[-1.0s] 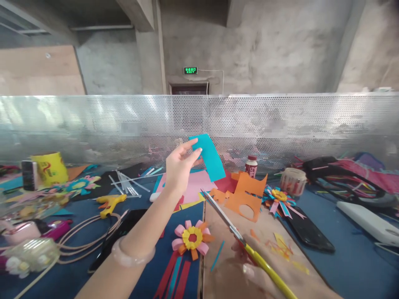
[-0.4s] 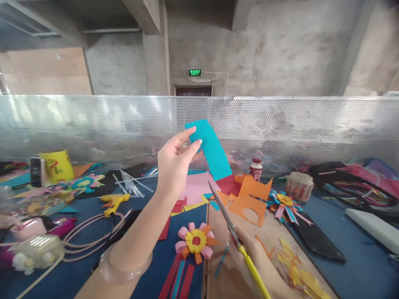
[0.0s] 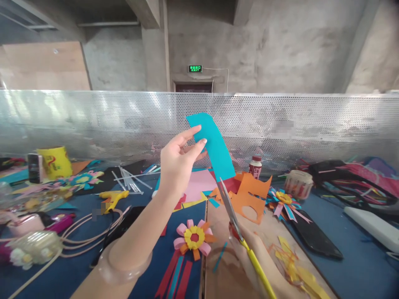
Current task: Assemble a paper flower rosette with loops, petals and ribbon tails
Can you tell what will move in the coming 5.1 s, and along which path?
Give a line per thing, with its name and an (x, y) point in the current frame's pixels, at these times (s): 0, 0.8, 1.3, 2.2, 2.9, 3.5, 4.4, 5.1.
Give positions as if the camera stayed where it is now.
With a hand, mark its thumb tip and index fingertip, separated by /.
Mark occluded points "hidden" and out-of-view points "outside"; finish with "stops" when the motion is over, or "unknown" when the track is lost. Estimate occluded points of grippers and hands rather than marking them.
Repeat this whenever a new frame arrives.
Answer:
turquoise paper sheet: (215, 146) (228, 157) (228, 155) stops
left hand: (206, 141)/(201, 127) (220, 152)/(217, 137) stops

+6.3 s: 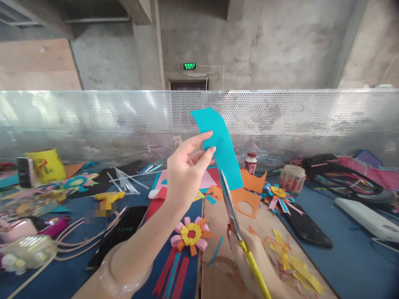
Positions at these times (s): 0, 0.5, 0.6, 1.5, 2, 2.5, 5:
turquoise paper sheet: (223, 147) (223, 148) (223, 149) (220, 147) (229, 154) (237, 161) (238, 160)
left hand: (215, 150)/(212, 133) (215, 150)/(212, 133) (215, 150)/(212, 133) (212, 150)/(210, 135) (222, 158)/(220, 143) (227, 163)/(228, 149) (228, 164)/(231, 150)
right hand: (227, 234)/(233, 247) (227, 235)/(233, 249) (226, 235)/(232, 248) (225, 247)/(222, 239) (227, 240)/(222, 235) (228, 234)/(225, 238) (229, 231)/(231, 242)

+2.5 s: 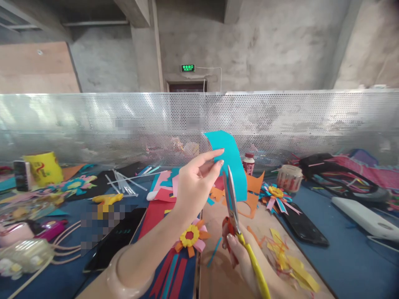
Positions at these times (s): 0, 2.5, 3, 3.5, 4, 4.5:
turquoise paper sheet: (232, 162) (233, 161) (231, 164) (225, 168) (218, 183) (210, 189)
left hand: (222, 164)/(224, 150) (223, 165)/(226, 152) (220, 164)/(223, 151) (214, 161)/(222, 157) (213, 169)/(222, 168) (209, 176)/(219, 178)

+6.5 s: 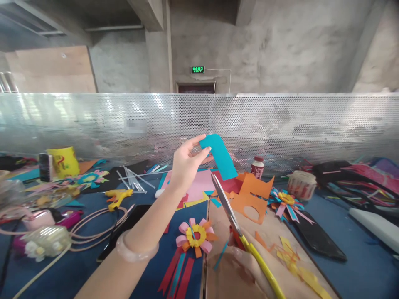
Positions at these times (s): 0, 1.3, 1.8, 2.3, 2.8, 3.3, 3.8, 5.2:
turquoise paper sheet: (221, 155) (224, 156) (224, 155) (227, 158) (230, 160) (228, 159) stops
yellow and red scissors: (240, 234) (246, 238) stops
left hand: (211, 149)/(207, 134) (216, 150)/(211, 135) (213, 146)/(206, 131) (216, 150)/(212, 136) stops
right hand: (228, 250)/(230, 247) (233, 236)/(231, 229) stops

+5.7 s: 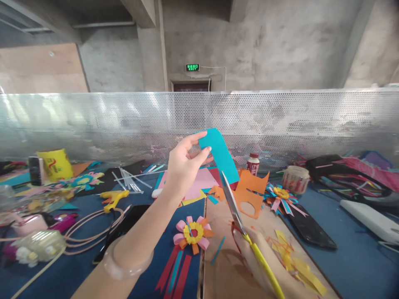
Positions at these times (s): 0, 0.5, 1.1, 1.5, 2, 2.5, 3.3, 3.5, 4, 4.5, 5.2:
left hand: (211, 149)/(208, 134) (211, 149)/(208, 133) (211, 149)/(209, 134) (210, 149)/(208, 134) (214, 152)/(212, 137) (215, 154)/(214, 139) (216, 154)/(215, 138) (217, 154)/(216, 137) (217, 154)/(216, 137) (216, 152)/(214, 135) (215, 152)/(213, 135)
right hand: (232, 233)/(230, 224) (231, 234)/(229, 225) (232, 234)/(229, 225) (231, 231)/(229, 223) (228, 197)/(221, 201) (225, 188)/(218, 194) (232, 234)/(229, 225) (232, 232)/(230, 224) (232, 195)/(222, 200) (232, 207)/(222, 212) (230, 233)/(226, 223)

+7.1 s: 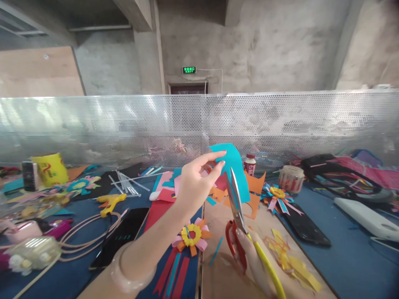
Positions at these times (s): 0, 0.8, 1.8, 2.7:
turquoise paper sheet: (236, 169) (236, 170) (233, 171) (215, 186)
yellow and red scissors: (244, 229) (244, 231) (241, 231) (236, 239)
left hand: (223, 164)/(226, 155) (224, 165)/(226, 154) (222, 165)/(226, 154) (214, 172)/(222, 173)

